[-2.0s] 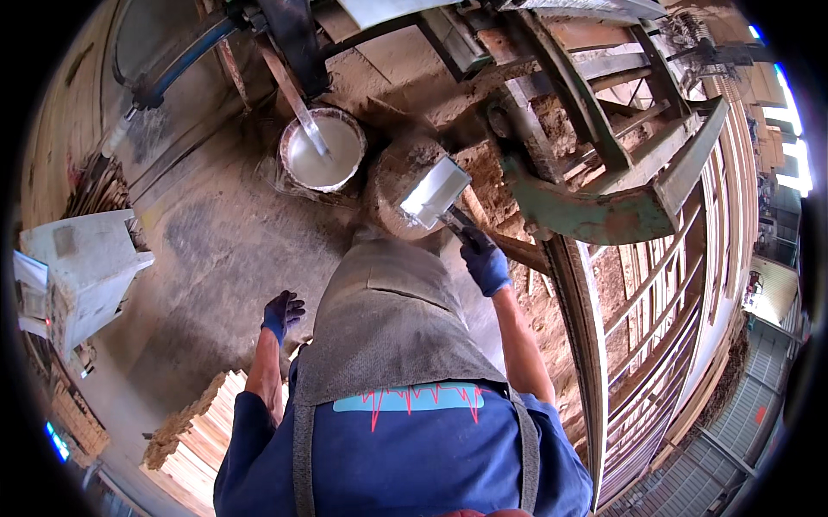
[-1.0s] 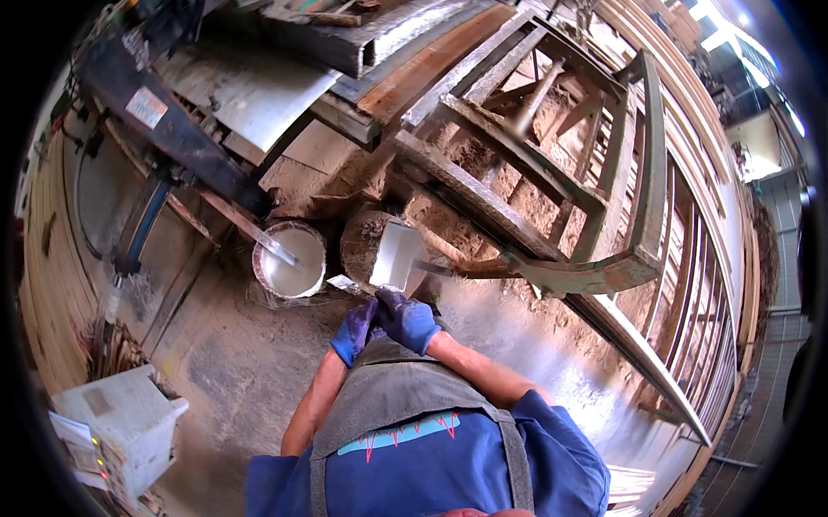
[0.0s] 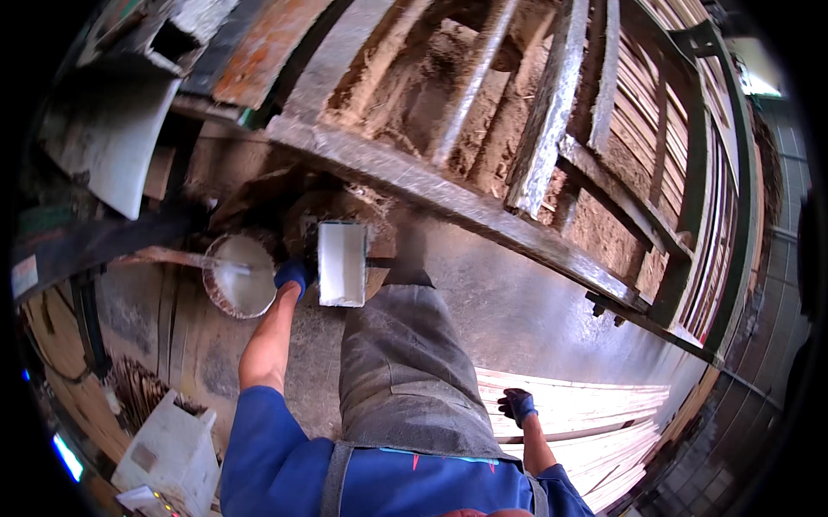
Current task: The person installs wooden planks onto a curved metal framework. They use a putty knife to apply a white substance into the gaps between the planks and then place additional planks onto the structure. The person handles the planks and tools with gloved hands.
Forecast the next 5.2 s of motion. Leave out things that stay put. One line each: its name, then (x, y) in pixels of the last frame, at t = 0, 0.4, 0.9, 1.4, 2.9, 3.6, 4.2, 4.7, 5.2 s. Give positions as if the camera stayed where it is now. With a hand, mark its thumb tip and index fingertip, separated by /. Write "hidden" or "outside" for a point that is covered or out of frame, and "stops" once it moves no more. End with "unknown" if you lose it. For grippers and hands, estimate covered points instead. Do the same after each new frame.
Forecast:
left hand: (314, 262)/(303, 266) (277, 305)/(280, 314) (270, 353)/(278, 360) (254, 286)/(258, 293) (403, 373)/(395, 367) (375, 376)/(366, 370) (378, 389)/(370, 385) (373, 426)/(368, 417) (374, 504)/(371, 498)
right hand: (506, 390)/(503, 390) (462, 356)/(457, 357) (452, 321)/(448, 322) (387, 390)/(383, 390) outside outside (278, 456)/(273, 451) (315, 497)/(314, 494) outside

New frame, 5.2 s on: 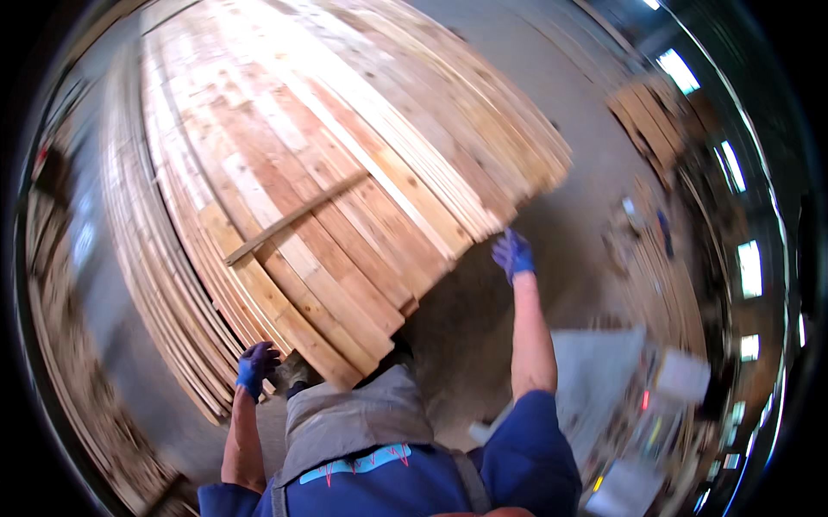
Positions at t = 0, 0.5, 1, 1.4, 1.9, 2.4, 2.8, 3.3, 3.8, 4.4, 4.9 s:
bundle of long wooden planks: (395, 97) (368, 91) (349, 86) (354, 89) (239, 198) (165, 314) (111, 337) (89, 381) (68, 399) (52, 387) (46, 302)
left hand: (268, 343)/(275, 344) (410, 258)/(412, 265) (469, 208)/(461, 215) (477, 198)/(473, 215) (360, 437)/(356, 424) outside unknown
right hand: (511, 233)/(508, 236) (494, 219)/(492, 227) (482, 231)/(480, 236) (509, 238)/(499, 241) (309, 321)/(289, 303) (199, 405)/(201, 401) (165, 453)/(168, 444) (109, 458)/(112, 453) unknown

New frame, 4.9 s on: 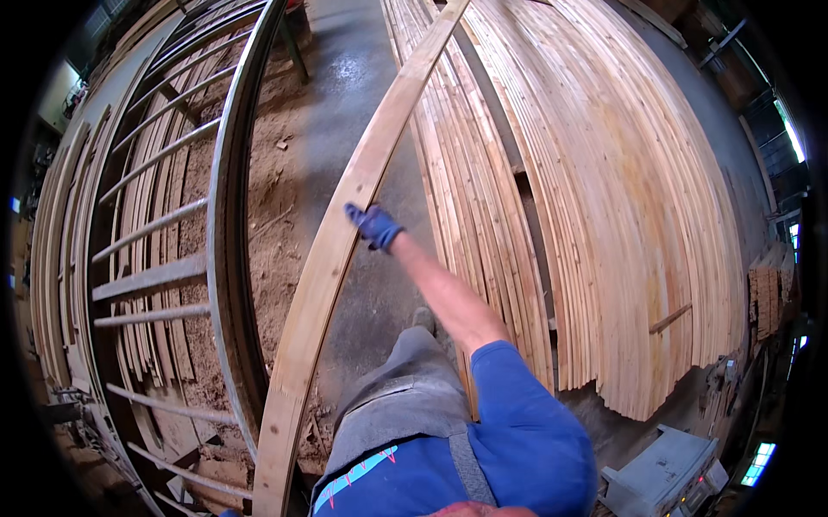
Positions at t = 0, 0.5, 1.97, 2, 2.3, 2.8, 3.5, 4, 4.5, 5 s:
bundle of long wooden planks: (347, 213) (399, 103) (461, 1) outside (436, 7) outside (275, 6) (237, 19) (223, 33) (218, 61)
left hand: (255, 492)/(253, 494) (310, 197)/(312, 193) (399, 67)/(404, 76) (398, 66)/(403, 74) (371, 58)/(375, 67) (259, 103)/(262, 118) (201, 122)/(202, 135) (185, 140)/(186, 154) (177, 167)/(179, 180) (173, 171)/(176, 179)
right hand: (345, 209)/(353, 216) (389, 194)/(396, 208) outside outside (454, 1)/(439, 0) outside outside/(284, 3) (254, 7)/(242, 13) (236, 22)/(219, 35) (221, 67)/(228, 73)

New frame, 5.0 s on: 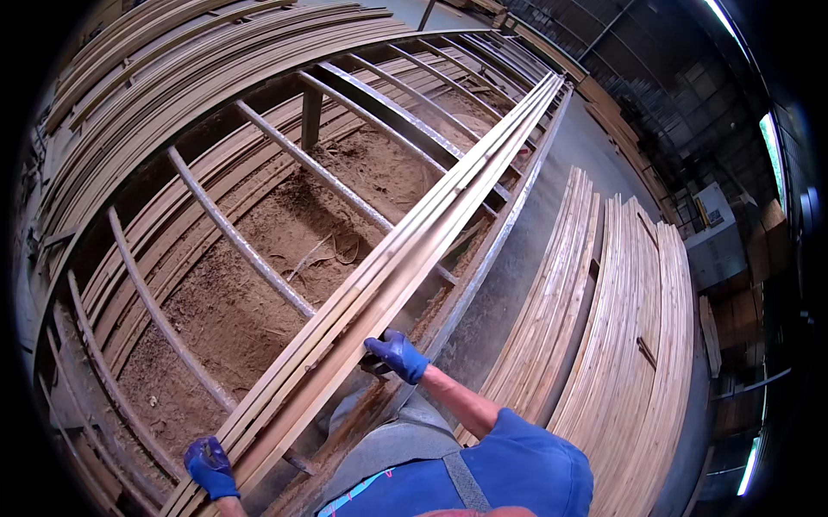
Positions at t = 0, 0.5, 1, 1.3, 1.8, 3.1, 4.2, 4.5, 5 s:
bundle of long wooden planks: (375, 291) (339, 334) (378, 315) (282, 410) (222, 486) outside (383, 365) stops
single long wooden plank: hidden hidden hidden hidden hidden hidden (236, 435) (309, 306) (300, 250)
left hand: (208, 439)/(208, 445) (223, 429)/(212, 426) (223, 459)/(210, 449) (230, 498)/(239, 487) (240, 487)/(231, 470) (279, 467)/(247, 469) (258, 482)/(220, 473) (196, 515)/(182, 516) (167, 476)/(159, 483)
right hand: (370, 336)/(369, 347) (353, 323)/(355, 327) (381, 291)/(377, 295) (395, 304)/(387, 305) (393, 330)/(392, 340) (330, 396)/(321, 379) (332, 384)/(324, 380) (279, 393)/(286, 379) (242, 343)/(253, 331)

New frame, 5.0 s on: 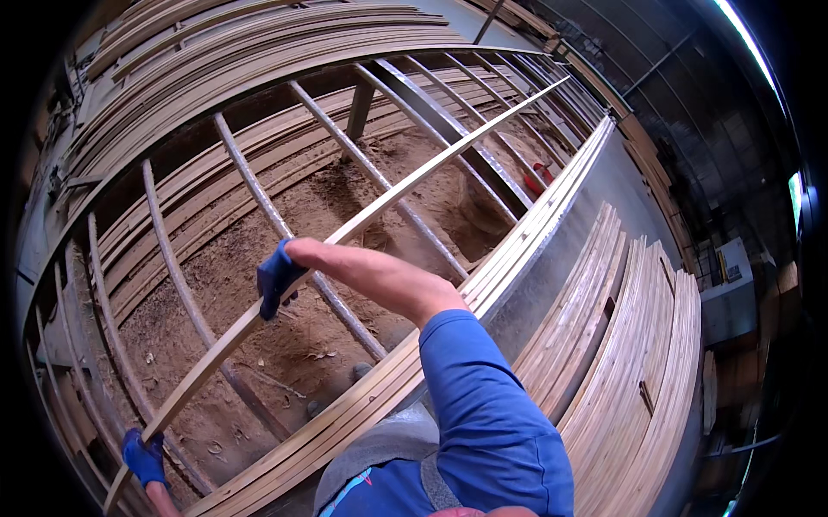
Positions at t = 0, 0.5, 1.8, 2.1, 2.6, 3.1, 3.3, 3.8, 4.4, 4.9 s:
bundle of long wooden planks: (414, 362) (414, 362) (430, 355) (426, 342) (417, 320) (240, 507) (214, 502) stops
single long wooden plank: (336, 239) (278, 154) (276, 128) stops
left hand: (152, 434)/(142, 438) (84, 315)/(72, 304) (223, 461)/(217, 460) (222, 468)/(212, 466) (215, 467)/(204, 464) (248, 476)/(229, 473) (243, 477)/(224, 469) outside outside unknown
right hand: (267, 317)/(279, 308) (282, 334)/(272, 315) (292, 423)/(300, 405) (334, 387)/(348, 369) (333, 372)/(346, 360) (307, 414)/(301, 401) (259, 448)/(253, 433) (164, 497)/(155, 487) unknown

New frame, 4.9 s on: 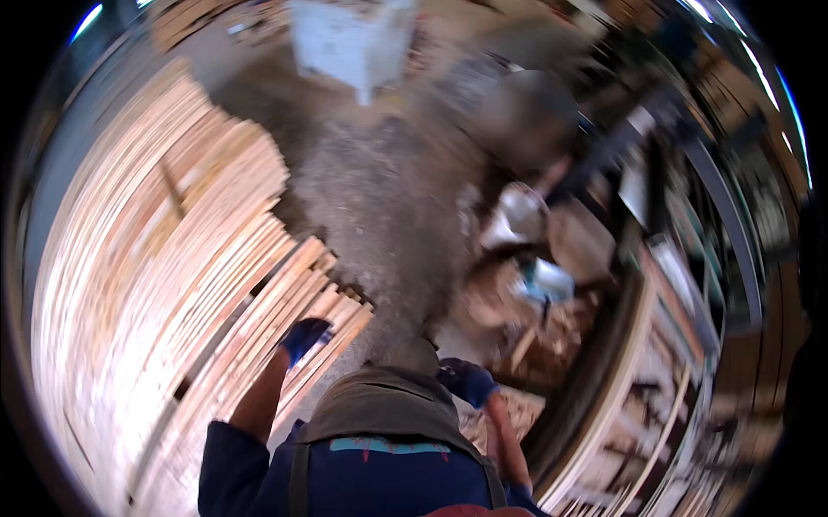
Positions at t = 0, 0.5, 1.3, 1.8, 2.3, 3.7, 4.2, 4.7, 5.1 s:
second bundle of long wooden planks: hidden hidden (116, 153) (116, 153) (137, 138) (117, 149) (109, 162) (129, 157) (179, 179)
left hand: (323, 326)/(328, 331) (331, 345)/(342, 353) (254, 201)/(262, 204) (267, 171)/(273, 171) (190, 98)/(188, 106) (167, 89)/(177, 92) (168, 90)/(177, 101) (182, 74)/(191, 79) (303, 46)/(305, 63)
right hand: (442, 378)/(437, 369) (439, 200)/(438, 198) (306, 105)/(310, 106) (223, 84)/(229, 91) (186, 85)/(194, 91) (185, 77)/(189, 80) (182, 85)/(188, 90) (192, 72)/(198, 78) (160, 140)/(175, 159)

